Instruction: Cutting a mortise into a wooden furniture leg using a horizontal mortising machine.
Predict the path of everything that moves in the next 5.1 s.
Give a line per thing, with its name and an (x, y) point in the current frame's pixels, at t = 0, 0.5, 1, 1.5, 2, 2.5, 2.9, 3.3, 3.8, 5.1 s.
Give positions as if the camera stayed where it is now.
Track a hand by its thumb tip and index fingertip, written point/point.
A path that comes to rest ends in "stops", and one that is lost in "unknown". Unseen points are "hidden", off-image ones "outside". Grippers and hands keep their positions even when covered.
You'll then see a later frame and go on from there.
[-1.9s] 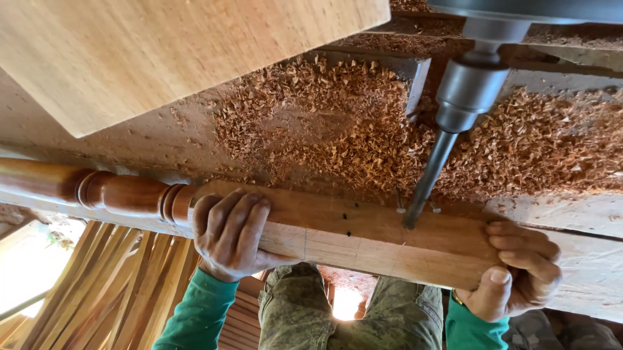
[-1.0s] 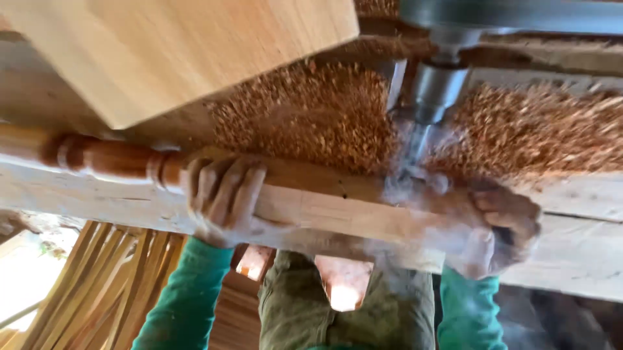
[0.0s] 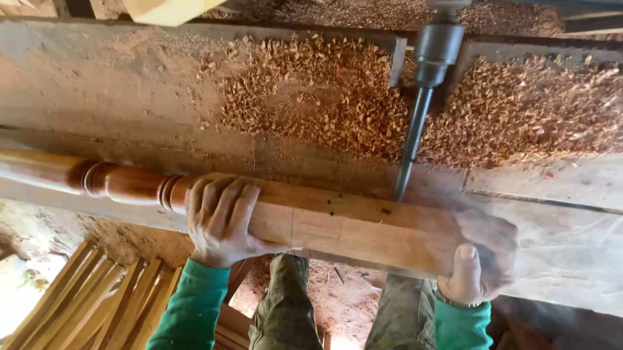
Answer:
turned wooden furniture leg: (276, 208) (282, 201) (287, 196) (290, 195) (290, 193) (289, 193) (288, 193) (287, 193) (284, 188) (285, 198)
left hand: (298, 225)/(255, 183) (302, 222)/(256, 178) (300, 210)/(261, 172) (303, 215)/(262, 173) (302, 212)/(263, 172) (300, 216)/(262, 173) (300, 210)/(262, 169) (298, 208)/(260, 169) (293, 216)/(253, 164) (299, 214)/(258, 175)
right hand: (469, 244)/(468, 234) (470, 232)/(468, 225) (469, 225)/(468, 221) (470, 223)/(469, 219) (469, 221)/(468, 217) (470, 221)/(469, 217) (469, 221)/(466, 218) (469, 220)/(468, 216) (477, 216)/(482, 205) (468, 234)/(463, 229)

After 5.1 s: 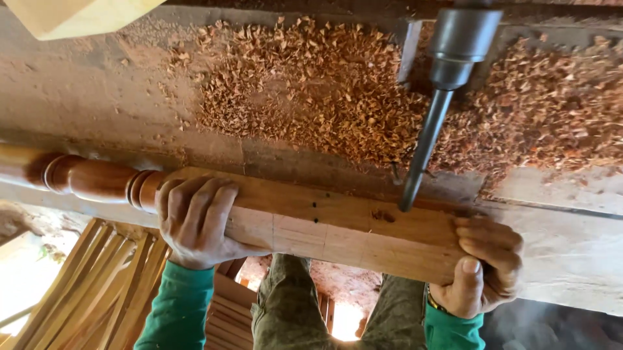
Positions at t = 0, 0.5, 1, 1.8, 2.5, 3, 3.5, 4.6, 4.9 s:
turned wooden furniture leg: (261, 213) (260, 207) (260, 200) (258, 196) (254, 195) (251, 207) (228, 204) stops
left hand: (281, 227)/(232, 185) (279, 228)/(231, 179) (278, 218)/(232, 175) (274, 215)/(230, 172) (271, 214)/(227, 170) (267, 221)/(219, 169) (255, 223)/(198, 174) (259, 230)/(204, 178) (250, 219)/(203, 177)
right hand: (471, 258)/(467, 251) (470, 258)/(467, 245) (471, 252)/(467, 240) (471, 246)/(467, 236) (470, 247)/(465, 236) (461, 260)/(475, 251) (476, 242)/(470, 228) (450, 259)/(451, 253) (449, 260)/(451, 253)

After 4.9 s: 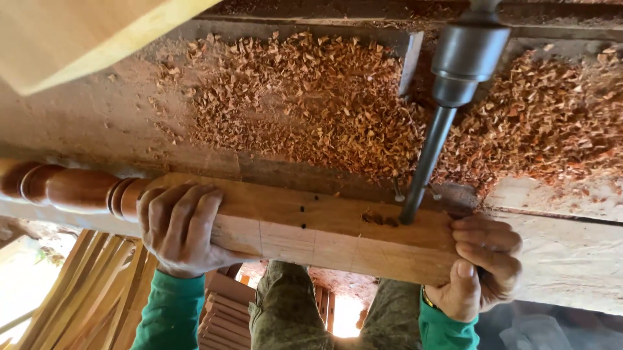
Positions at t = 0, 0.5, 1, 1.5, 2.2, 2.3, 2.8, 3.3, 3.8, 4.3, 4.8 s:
turned wooden furniture leg: (248, 220) (254, 209) (253, 205) (252, 206) (251, 206) (249, 193) (239, 208) (254, 221) (253, 212) (256, 207) (257, 206)
left hand: (265, 228)/(216, 191) (271, 221)/(223, 185) (274, 225)/(222, 183) (271, 223)/(221, 181) (266, 216)/(218, 176) (263, 221)/(213, 173) (261, 220)/(209, 183) (276, 225)/(225, 189) (276, 231)/(220, 184) (264, 218)/(221, 181) (273, 219)/(223, 181)
right hand: (463, 264)/(464, 256) (467, 253)/(465, 245) (468, 252)/(464, 244) (470, 252)/(464, 242) (472, 237)/(473, 239) (480, 234)/(486, 233) (477, 241)/(481, 235) (460, 264)/(462, 257) (479, 259)/(464, 249) (484, 260)/(463, 246) (488, 258)/(465, 244)

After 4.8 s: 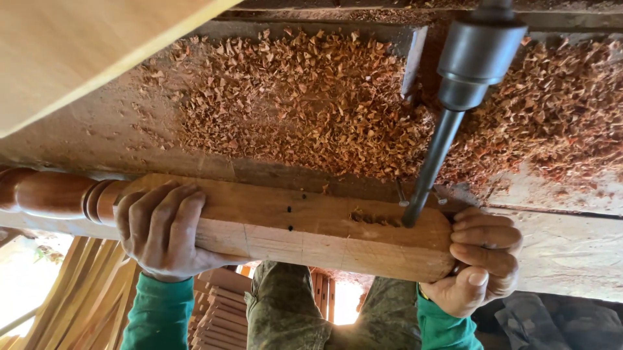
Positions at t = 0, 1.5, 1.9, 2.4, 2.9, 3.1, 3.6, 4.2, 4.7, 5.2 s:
turned wooden furniture leg: (234, 223) (230, 220) (228, 218) (213, 230) (230, 233) (231, 233) (235, 227) (223, 227) stops
left hand: (255, 233)/(199, 194) (255, 235)/(195, 190) (253, 238)/(192, 187) (246, 237)/(183, 196) (258, 241)/(197, 201) (258, 242)/(199, 200) (258, 242)/(198, 194) (249, 244)/(189, 195) stops
right hand: (480, 279)/(457, 259) (476, 272)/(456, 254) (484, 272)/(466, 257) (487, 273)/(481, 266) (463, 283)/(451, 272) (462, 277)/(451, 268) (474, 273)/(458, 263) (461, 270)/(444, 260) stops

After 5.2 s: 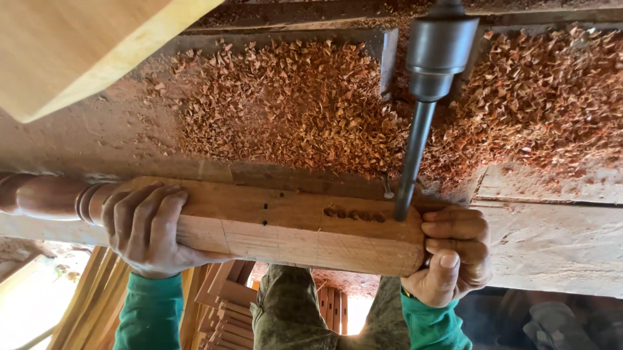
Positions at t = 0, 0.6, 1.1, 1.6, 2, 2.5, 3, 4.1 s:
turned wooden furniture leg: (211, 219) (212, 216) (216, 213) (217, 210) (212, 211) (206, 212) (191, 213) (218, 231)
left hand: (242, 242)/(182, 194) (238, 239)/(180, 192) (241, 235)/(184, 190) (244, 235)/(187, 188) (240, 236)/(183, 187) (233, 238)/(179, 188) (218, 239)/(169, 193) (249, 252)/(189, 202)
right hand: (449, 260)/(433, 254) (450, 259)/(436, 253) (451, 255)/(438, 252) (454, 253)/(440, 250) (448, 250)/(437, 248) (462, 255)/(457, 239) (473, 232)/(474, 215) (460, 267)/(450, 258)

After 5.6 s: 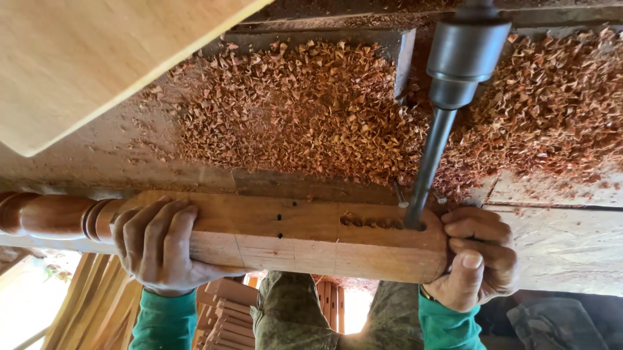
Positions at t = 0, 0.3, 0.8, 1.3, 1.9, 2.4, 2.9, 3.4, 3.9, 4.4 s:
left hand: (249, 249)/(192, 209) (252, 250)/(194, 207) (251, 244)/(196, 205) (247, 245)/(197, 204) (254, 244)/(199, 200) (249, 254)/(192, 196) (254, 243)/(186, 201) (266, 246)/(198, 200) (248, 239)/(201, 198) (234, 230)/(209, 196)
right hand: (470, 257)/(461, 251) (469, 253)/(460, 250) (470, 251)/(461, 246) (470, 250)/(467, 247) (472, 247)/(471, 247) (494, 235)/(488, 236) (474, 249)/(470, 243) (485, 252)/(474, 245) (495, 245)/(483, 241) (479, 247)/(471, 241)

